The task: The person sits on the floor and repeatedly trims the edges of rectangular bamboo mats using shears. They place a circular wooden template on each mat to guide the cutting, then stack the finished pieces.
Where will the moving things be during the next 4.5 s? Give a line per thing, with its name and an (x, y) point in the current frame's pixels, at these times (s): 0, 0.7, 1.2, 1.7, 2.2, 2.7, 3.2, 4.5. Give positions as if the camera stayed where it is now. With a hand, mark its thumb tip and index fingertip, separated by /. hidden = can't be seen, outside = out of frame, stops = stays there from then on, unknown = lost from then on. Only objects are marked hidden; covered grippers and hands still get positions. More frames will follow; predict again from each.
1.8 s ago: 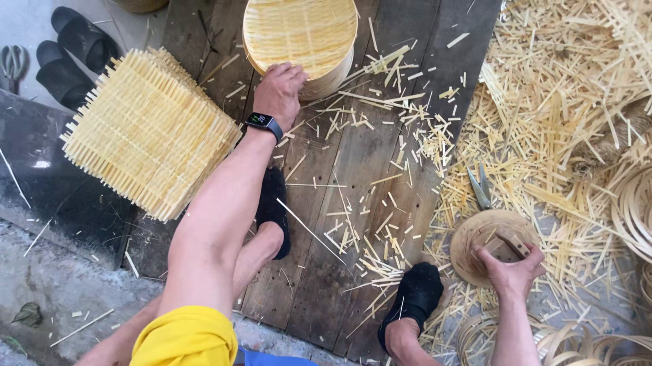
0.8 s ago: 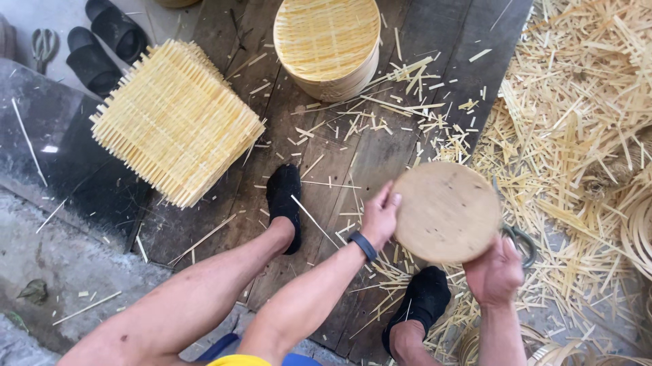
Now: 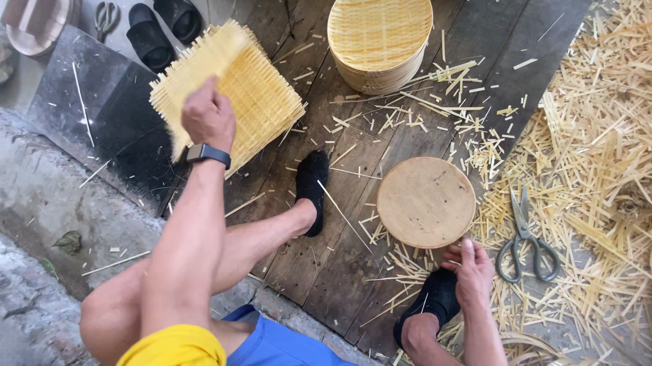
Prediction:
woven bamboo mat: (209, 86) (433, 202) (428, 197) (426, 205) stops
thin bamboo hoop: hidden hidden hidden outside (553, 242) (477, 254) (495, 224) (462, 207)
left hand: (221, 96)/(222, 78) (384, 197)/(371, 171) (368, 185)/(364, 175) (347, 154)/(330, 140) (460, 201)/(478, 207) (421, 197)/(417, 223) (480, 286)/(476, 275) (397, 163)/(398, 189)
right hand: (465, 242)/(458, 240) (454, 231)/(459, 224) (495, 261)/(513, 259) outside (600, 338)/(591, 324) (576, 261)/(557, 280) (551, 272)/(519, 253) (527, 276)/(492, 298)

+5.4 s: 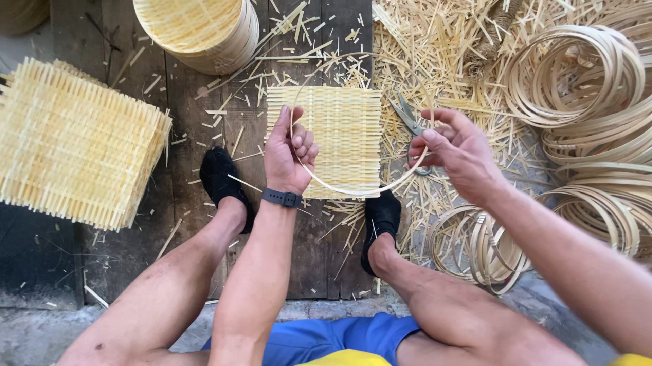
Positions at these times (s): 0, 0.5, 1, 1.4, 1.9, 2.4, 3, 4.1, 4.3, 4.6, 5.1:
round wooden template with handle: hidden hidden hidden hidden hidden hidden hidden (317, 144) (312, 148) (323, 133) (329, 136)
large metal shears: (416, 129) (416, 129) (416, 129) (416, 129) (416, 129) (416, 129) (416, 129) (416, 129) (416, 129) (410, 133) (393, 142)
woven bamboo mat: (324, 141) (324, 141) (324, 141) (324, 141) (324, 141) (325, 126) (323, 129) (315, 139) (310, 140) (323, 124) (332, 127)
thin bamboo hoop: (362, 127) (326, 144) (327, 144) (327, 146) (327, 148) (328, 136) (325, 139) (317, 144) (312, 148) (323, 133) (329, 136)
left hand: (280, 108)/(296, 111) (280, 138)/(276, 129) (283, 142)/(275, 139) (283, 147)/(275, 144) (282, 148)/(275, 145) (316, 91)/(314, 82) (313, 90)/(308, 107) (302, 176)/(290, 145) (334, 158)/(292, 122) (335, 157)/(330, 116) (355, 139)/(324, 115)
right hand: (429, 130)/(418, 120) (370, 143)/(377, 135) (370, 140)/(376, 133) (371, 140)/(377, 133) (368, 143)/(373, 137) (300, 185)/(296, 144) (328, 92)/(331, 99) (415, 163)/(428, 148) (408, 170)/(429, 150) (416, 170)/(426, 155) (391, 165)/(405, 149)

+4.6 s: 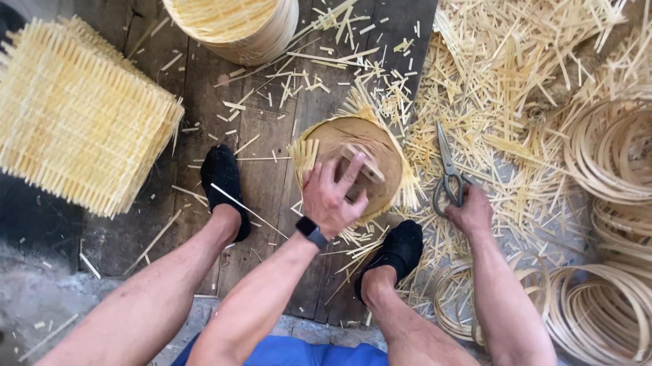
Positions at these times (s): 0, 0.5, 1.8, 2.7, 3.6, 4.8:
round wooden template with handle: (351, 169) (357, 169) (365, 181) (362, 181) (358, 180) (356, 181)
large metal shears: (449, 171) (424, 187) (421, 172) (424, 172) (421, 170) (417, 170)
woven bamboo mat: (351, 168) (358, 169) (364, 180) (362, 181) (358, 180) (357, 180)
thin bamboo hoop: (351, 169) (357, 169) (365, 181) (362, 181) (358, 180) (356, 181)
left hand: (359, 193)/(361, 155) (385, 178)/(357, 146) (374, 209)/(390, 177) (356, 216)/(383, 164) (365, 199)/(366, 148) (362, 215)/(380, 179)
right hand: (447, 208)/(463, 193) (420, 205)/(439, 190) (439, 181)/(450, 177) (433, 179)/(447, 171) (429, 182)/(447, 174) (427, 182)/(444, 174)

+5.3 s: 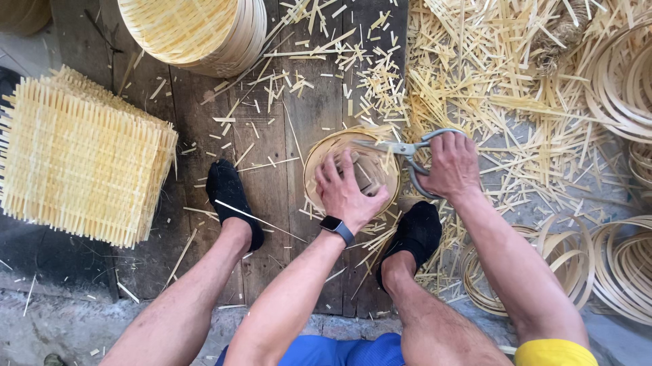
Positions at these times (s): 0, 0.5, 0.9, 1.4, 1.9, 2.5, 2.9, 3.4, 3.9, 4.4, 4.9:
round wooden template with handle: (351, 175) (354, 180) (352, 181) (352, 181) (362, 189) (360, 187) (361, 176) (355, 172) (370, 167) (472, 167) (474, 171)
large metal shears: (407, 149) (411, 154) (410, 154) (467, 138) (442, 136) stops
woven bamboo mat: (351, 175) (354, 180) (352, 181) (352, 181) (362, 189) (360, 187) (361, 177) (355, 173) (362, 161) (326, 162) (342, 112)
thin bamboo hoop: (351, 175) (354, 180) (352, 181) (352, 181) (362, 189) (360, 187) (361, 177) (355, 173) (362, 161) (326, 162) (342, 112)
left hand: (382, 191)/(349, 150) (374, 210)/(373, 160) (360, 220)/(381, 174) (350, 139)/(341, 128) (379, 146)/(370, 141) (322, 172)/(318, 166) (315, 182)/(316, 178) (328, 200)/(330, 201) (333, 174)/(336, 151) (309, 146)/(295, 138) (312, 167)/(326, 153)
right hand: (427, 165)/(443, 149) (433, 163)/(443, 150) (426, 166)/(439, 151) (452, 167)/(483, 153) (399, 174)/(403, 174) (398, 188)/(399, 185) (397, 198)/(393, 193) (387, 197)/(393, 192) (375, 194)/(396, 163) (459, 174)/(508, 153) (463, 175)/(522, 156)

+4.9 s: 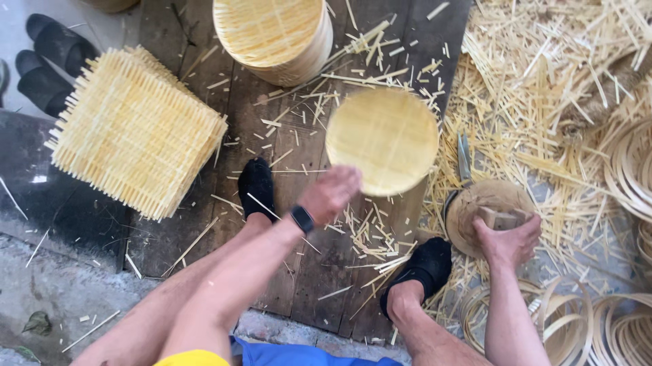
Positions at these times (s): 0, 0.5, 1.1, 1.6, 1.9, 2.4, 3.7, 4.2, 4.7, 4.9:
round wooden template with handle: (491, 219) (490, 217) (478, 199) (381, 188) (382, 185) (382, 185) hidden hidden hidden hidden
woven bamboo mat: (382, 140) (257, 8) (253, 13) (259, 15) (259, 15) hidden hidden hidden hidden hidden
thin bamboo hoop: (382, 140) (257, 8) (253, 13) (259, 15) (259, 15) hidden hidden hidden hidden hidden
woven bamboo mat: (135, 133) (135, 133) (135, 133) (135, 133) (136, 142) (239, 97) (387, 183) stops
thin bamboo hoop: hidden hidden hidden hidden hidden hidden (570, 319) (506, 203) (419, 212) (404, 206)
left hand: (341, 185)/(358, 175) (259, 71)/(273, 61) (271, 78)/(269, 54) (321, 165)/(315, 149) (190, 170)/(159, 135) (268, 199)/(263, 175) (301, 160)/(278, 145) (398, 161)/(417, 170) (344, 157)/(345, 179) (334, 151)/(333, 172)
right hand: (478, 222)/(536, 213) (478, 223)/(537, 212) (485, 217)/(507, 191) (421, 199)/(413, 195) (433, 212)/(421, 215) (454, 205)/(437, 201) (546, 317)/(566, 319) (506, 294)/(512, 286) (514, 181)/(498, 212) (488, 174)/(480, 205)

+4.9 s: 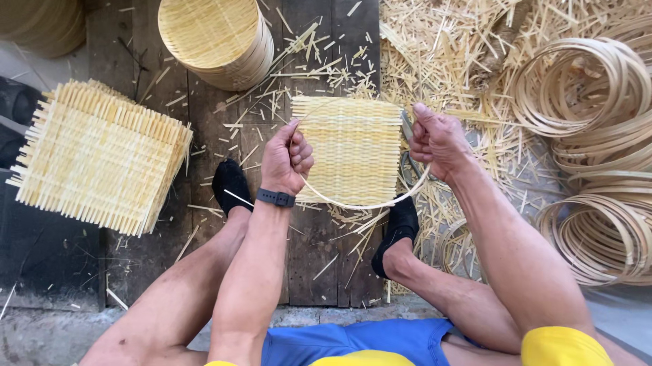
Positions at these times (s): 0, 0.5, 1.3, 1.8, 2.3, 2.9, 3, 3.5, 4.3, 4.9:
round wooden template with handle: hidden hidden hidden hidden hidden hidden hidden hidden (344, 136) (332, 151)
woven bamboo mat: (345, 150) (345, 150) (345, 150) (345, 150) (352, 135) (346, 145) (344, 145) (346, 144) (348, 142) (337, 143)
thin bamboo hoop: (362, 150) (340, 151) (342, 152) (345, 155) (348, 145) (346, 149) (343, 149) (345, 149) (346, 145) (335, 147)
left hand: (291, 119)/(294, 139) (297, 149)/(292, 140) (299, 154)/(293, 148) (304, 158)/(297, 154) (344, 105)/(343, 99) (342, 100)/(339, 103) (341, 101)/(339, 105) (327, 103)/(322, 120) (336, 174)/(332, 163) (357, 151)/(317, 117)
right hand: (417, 103)/(419, 131) (381, 145)/(388, 137) (384, 148)/(391, 141) (387, 152)/(392, 145) (329, 187)/(323, 145) (365, 103)/(367, 116) (363, 104)/(361, 118) (331, 92)/(342, 113) (465, 161)/(470, 163) (411, 177)/(422, 164)

